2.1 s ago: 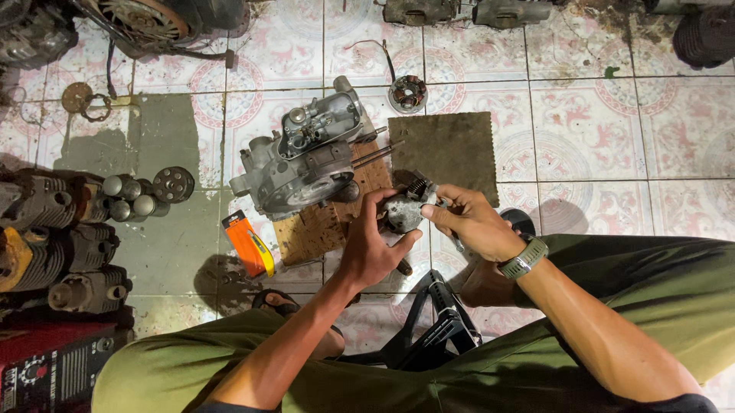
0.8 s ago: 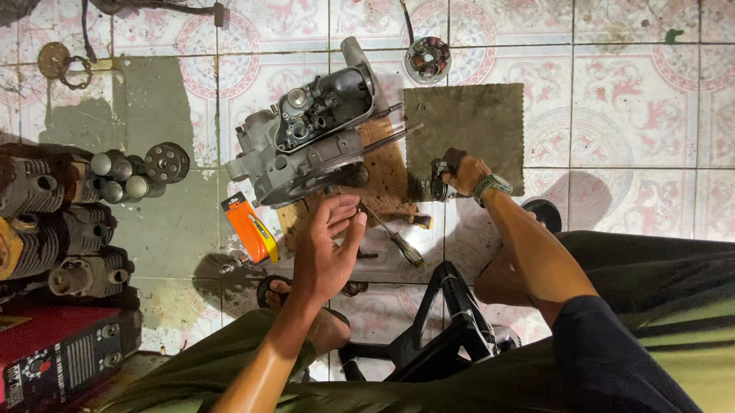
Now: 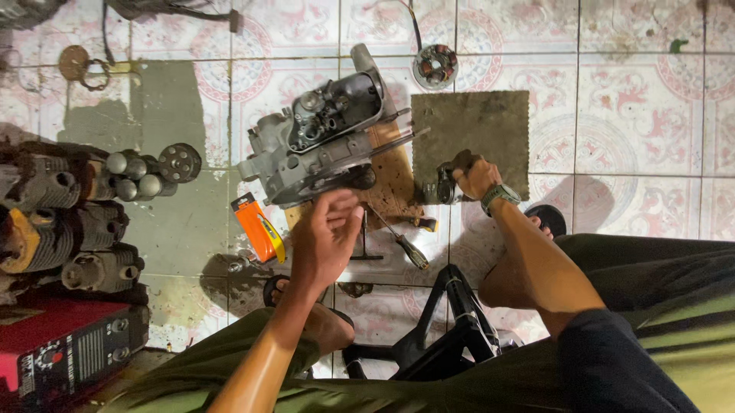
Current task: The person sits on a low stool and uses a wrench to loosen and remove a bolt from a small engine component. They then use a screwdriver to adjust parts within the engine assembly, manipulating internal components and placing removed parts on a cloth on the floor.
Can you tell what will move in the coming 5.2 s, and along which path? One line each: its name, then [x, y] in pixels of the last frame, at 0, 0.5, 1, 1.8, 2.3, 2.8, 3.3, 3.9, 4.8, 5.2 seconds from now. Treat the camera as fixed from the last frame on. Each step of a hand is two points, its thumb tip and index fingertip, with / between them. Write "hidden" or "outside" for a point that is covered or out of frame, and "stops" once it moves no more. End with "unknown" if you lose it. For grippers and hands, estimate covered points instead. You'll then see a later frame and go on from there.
silver wrench: hidden hidden [390, 222] [392, 198] [391, 198] [381, 200] [379, 213] [405, 212] [404, 205] [409, 190]
left hand: [362, 212]/[349, 194] [363, 257]/[348, 277] [292, 237]/[297, 229] [314, 250]/[314, 249] [318, 245]/[318, 250] [321, 242]/[320, 246] [360, 229]/[362, 224] [386, 198]/[393, 207] [394, 206]/[386, 200] [350, 233]/[354, 248]
right hand: [458, 173]/[470, 173] [410, 190]/[404, 186] [383, 209]/[388, 206] [382, 188]/[391, 178] [397, 207]/[404, 197] [378, 213]/[374, 208] [365, 237]/[358, 228] [414, 213]/[413, 221] [411, 214]/[410, 204] [414, 206]/[421, 202]

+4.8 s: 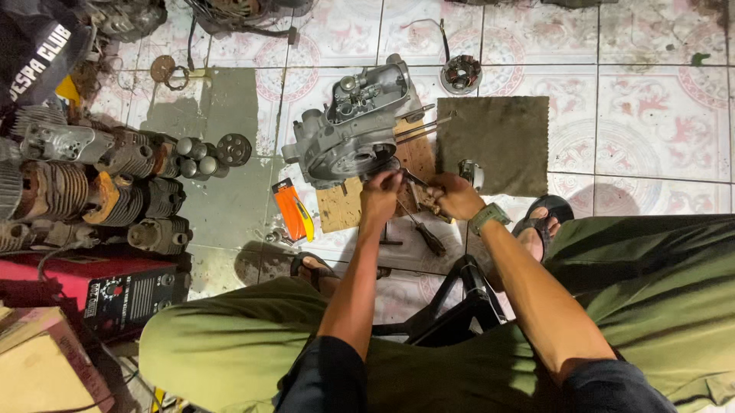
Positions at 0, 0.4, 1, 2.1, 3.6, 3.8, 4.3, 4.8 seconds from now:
short yellow-and-black screwdriver: [435, 210] [435, 210] [435, 210] [351, 182] [350, 176] [350, 174] [349, 180] [351, 184]
left hand: [409, 177]/[403, 175] [371, 210]/[373, 223] [368, 204]/[373, 207] [317, 144]/[322, 133] [326, 149]/[324, 140] stops
right hand: [425, 191]/[425, 185] [432, 202]/[439, 199] [426, 219]/[431, 205] [341, 163]/[332, 169] [334, 154]/[330, 159] [333, 156]/[331, 162] [339, 161]/[337, 166] [330, 162]/[327, 175]

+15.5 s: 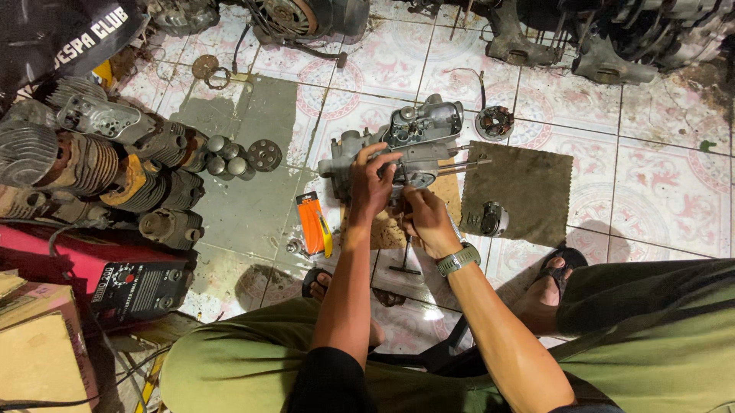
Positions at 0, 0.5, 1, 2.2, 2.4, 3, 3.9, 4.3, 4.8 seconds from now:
left hand: [390, 162]/[400, 151] [393, 165]/[401, 152] [391, 163]/[400, 151] [407, 175]/[403, 178] [408, 174]/[404, 179] [408, 171]/[406, 176] [409, 171]/[407, 170] [408, 174]/[408, 173] [411, 170]/[410, 165]

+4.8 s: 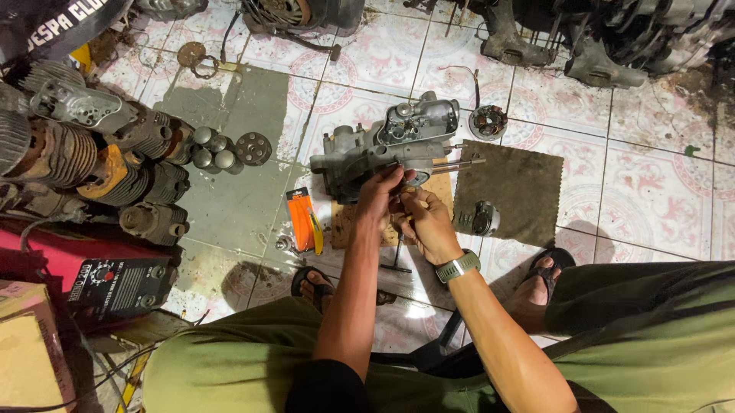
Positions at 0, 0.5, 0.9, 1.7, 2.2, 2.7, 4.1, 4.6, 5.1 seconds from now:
short yellow-and-black screwdriver: [409, 209] [407, 205] [406, 208] [407, 204] [405, 206] [403, 202] [406, 210] [513, 205] [541, 205]
left hand: [407, 170]/[406, 165] [401, 169]/[402, 167] [400, 163]/[406, 169] [399, 164]/[406, 165] [398, 168]/[405, 172] [396, 163]/[407, 166] [404, 165]/[411, 168] [445, 201]/[444, 202] [472, 215]/[461, 213]
right hand: [405, 196]/[404, 197] [409, 192]/[401, 197] [408, 191]/[403, 197] [407, 185]/[401, 191] [408, 187]/[401, 197] [404, 190]/[398, 196] [401, 193]/[403, 195] [516, 188]/[513, 192] [546, 192]/[544, 200]

